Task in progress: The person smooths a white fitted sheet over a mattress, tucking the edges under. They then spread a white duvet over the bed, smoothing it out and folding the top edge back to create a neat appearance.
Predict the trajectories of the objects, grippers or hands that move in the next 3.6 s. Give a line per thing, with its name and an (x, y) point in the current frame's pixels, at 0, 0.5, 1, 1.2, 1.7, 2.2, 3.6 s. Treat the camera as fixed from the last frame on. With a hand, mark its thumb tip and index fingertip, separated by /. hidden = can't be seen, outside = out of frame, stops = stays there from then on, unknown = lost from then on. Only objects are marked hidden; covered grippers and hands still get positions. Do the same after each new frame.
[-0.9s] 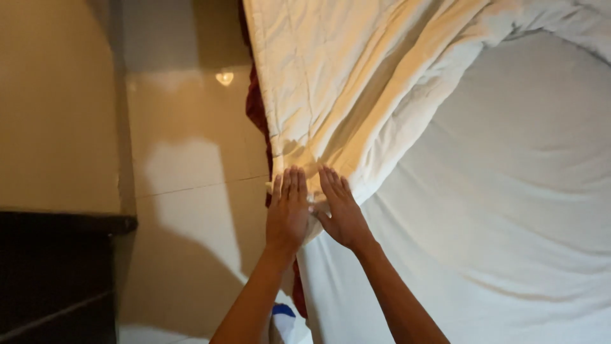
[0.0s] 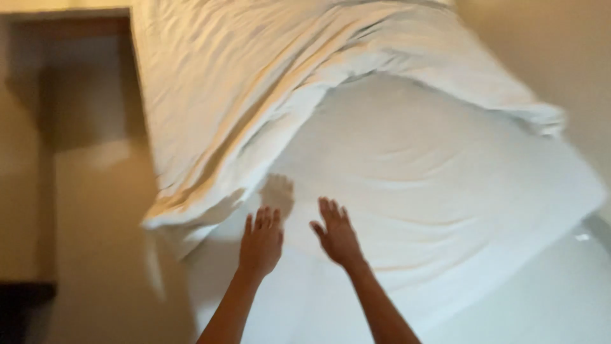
white duvet: (286, 67) (286, 67) (286, 67) (286, 67) (286, 67) (286, 67) (473, 48)
left hand: (283, 234)/(276, 211) (392, 232)/(383, 208) (448, 193)/(444, 173) (473, 187)/(469, 166) (554, 164)/(550, 145) (568, 148)/(564, 131) (497, 100)/(488, 93)
right hand: (313, 226)/(323, 201) (417, 240)/(426, 220) (486, 195)/(494, 179) (506, 186)/(515, 171) (587, 170)/(593, 155) outside (505, 95)/(498, 84)

